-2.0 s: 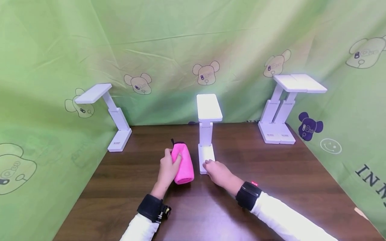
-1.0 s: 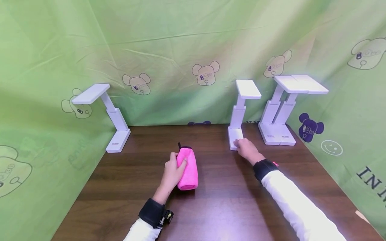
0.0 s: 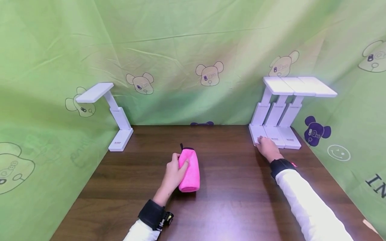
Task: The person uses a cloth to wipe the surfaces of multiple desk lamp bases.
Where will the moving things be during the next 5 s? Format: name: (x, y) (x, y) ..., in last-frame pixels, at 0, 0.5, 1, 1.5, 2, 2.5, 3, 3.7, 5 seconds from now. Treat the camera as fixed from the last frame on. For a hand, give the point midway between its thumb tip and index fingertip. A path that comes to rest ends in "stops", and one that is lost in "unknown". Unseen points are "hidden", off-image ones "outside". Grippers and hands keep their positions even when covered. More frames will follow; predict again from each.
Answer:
pink and black cloth: (190, 171) (188, 170) (195, 167) (213, 165) (210, 169) (208, 171) (220, 172) (221, 175) (226, 172)
white desk lamp: (120, 117) (120, 117) (120, 117) (120, 117) (120, 117) (120, 117) (118, 117) (119, 120) (149, 132)
left hand: (184, 160) (183, 161) (189, 157) (209, 154) (202, 153) (193, 151) (122, 145) (123, 149) (160, 164)
right hand: (260, 144) (261, 144) (237, 147) (217, 157) (213, 157) (211, 158) (224, 159) (224, 161) (230, 159)

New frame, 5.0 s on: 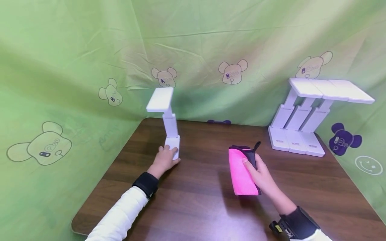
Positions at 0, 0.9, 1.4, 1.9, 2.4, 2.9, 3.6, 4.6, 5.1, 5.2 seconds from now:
pink and black cloth: (243, 171) (246, 170) (239, 168) (216, 150) (217, 158) (229, 164) (219, 162) (229, 171) (221, 164) (218, 166)
white desk lamp: (170, 125) (217, 134) (221, 136) stops
left hand: (178, 157) (224, 172) (222, 174) (214, 177) (214, 177) (212, 178) (212, 181) stops
right hand: (248, 159) (250, 157) (240, 156) (221, 152) (219, 161) (223, 158) (216, 163) (227, 172) (220, 164) (217, 166)

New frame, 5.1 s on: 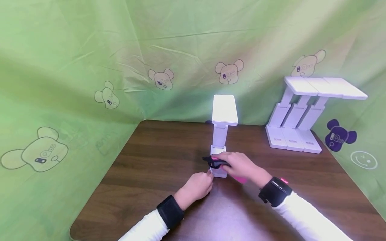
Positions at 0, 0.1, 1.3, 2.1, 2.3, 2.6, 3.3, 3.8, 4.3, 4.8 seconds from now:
pink and black cloth: (221, 164) (218, 166) (217, 170) (240, 167) (236, 163) (223, 166) (242, 169) (233, 161) (236, 176) (245, 181)
left hand: (212, 183) (212, 184) (212, 186) (213, 183) (213, 183) (213, 184) (212, 176) (215, 172) stops
right hand: (220, 164) (216, 166) (213, 170) (235, 164) (229, 158) (219, 167) (238, 158) (233, 148) (230, 162) (238, 170)

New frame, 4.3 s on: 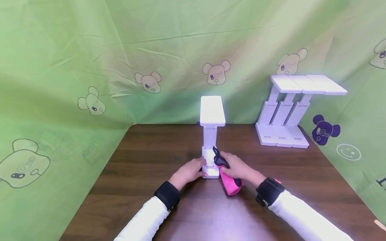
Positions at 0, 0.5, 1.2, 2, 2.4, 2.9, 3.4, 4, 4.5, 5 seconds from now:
pink and black cloth: (228, 176) (237, 181) (224, 167) (231, 174) (224, 161) (229, 180) (230, 165) (224, 169) (235, 189) (212, 190)
right hand: (221, 162) (229, 170) (219, 154) (227, 162) (223, 148) (222, 166) (229, 153) (221, 154) (225, 177) (208, 191)

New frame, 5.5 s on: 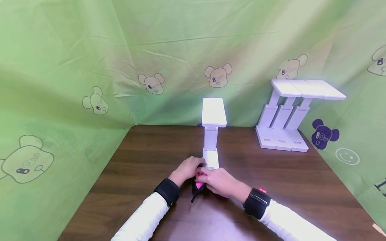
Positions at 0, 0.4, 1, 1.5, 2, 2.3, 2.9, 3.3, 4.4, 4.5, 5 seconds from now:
pink and black cloth: (201, 184) (222, 186) (205, 187) (209, 185) (226, 186) (211, 187) (211, 184) (230, 181) (229, 183) (232, 182) (219, 173)
left hand: (205, 170) (205, 171) (204, 171) (205, 172) (205, 172) (205, 170) (205, 170) (205, 171) (206, 171) (205, 171) (214, 158)
right hand: (202, 187) (221, 188) (205, 192) (209, 186) (225, 188) (211, 189) (211, 186) (230, 185) (230, 183) (233, 182) (221, 161)

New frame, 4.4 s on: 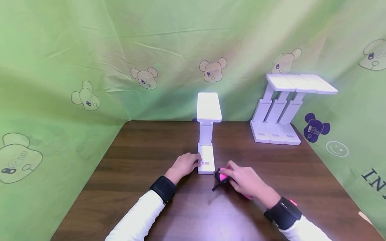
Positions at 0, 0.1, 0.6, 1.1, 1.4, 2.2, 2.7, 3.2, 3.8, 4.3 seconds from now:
pink and black cloth: (224, 178) (228, 177) (214, 168) (209, 161) (205, 161) (188, 151) (191, 157) (190, 179) (193, 153) (193, 165)
left hand: (201, 167) (201, 167) (209, 154) (205, 144) (203, 149) (183, 143) (192, 151) (191, 170) (192, 146) (195, 160)
right hand: (225, 178) (228, 177) (217, 156) (216, 151) (211, 149) (207, 169) stops

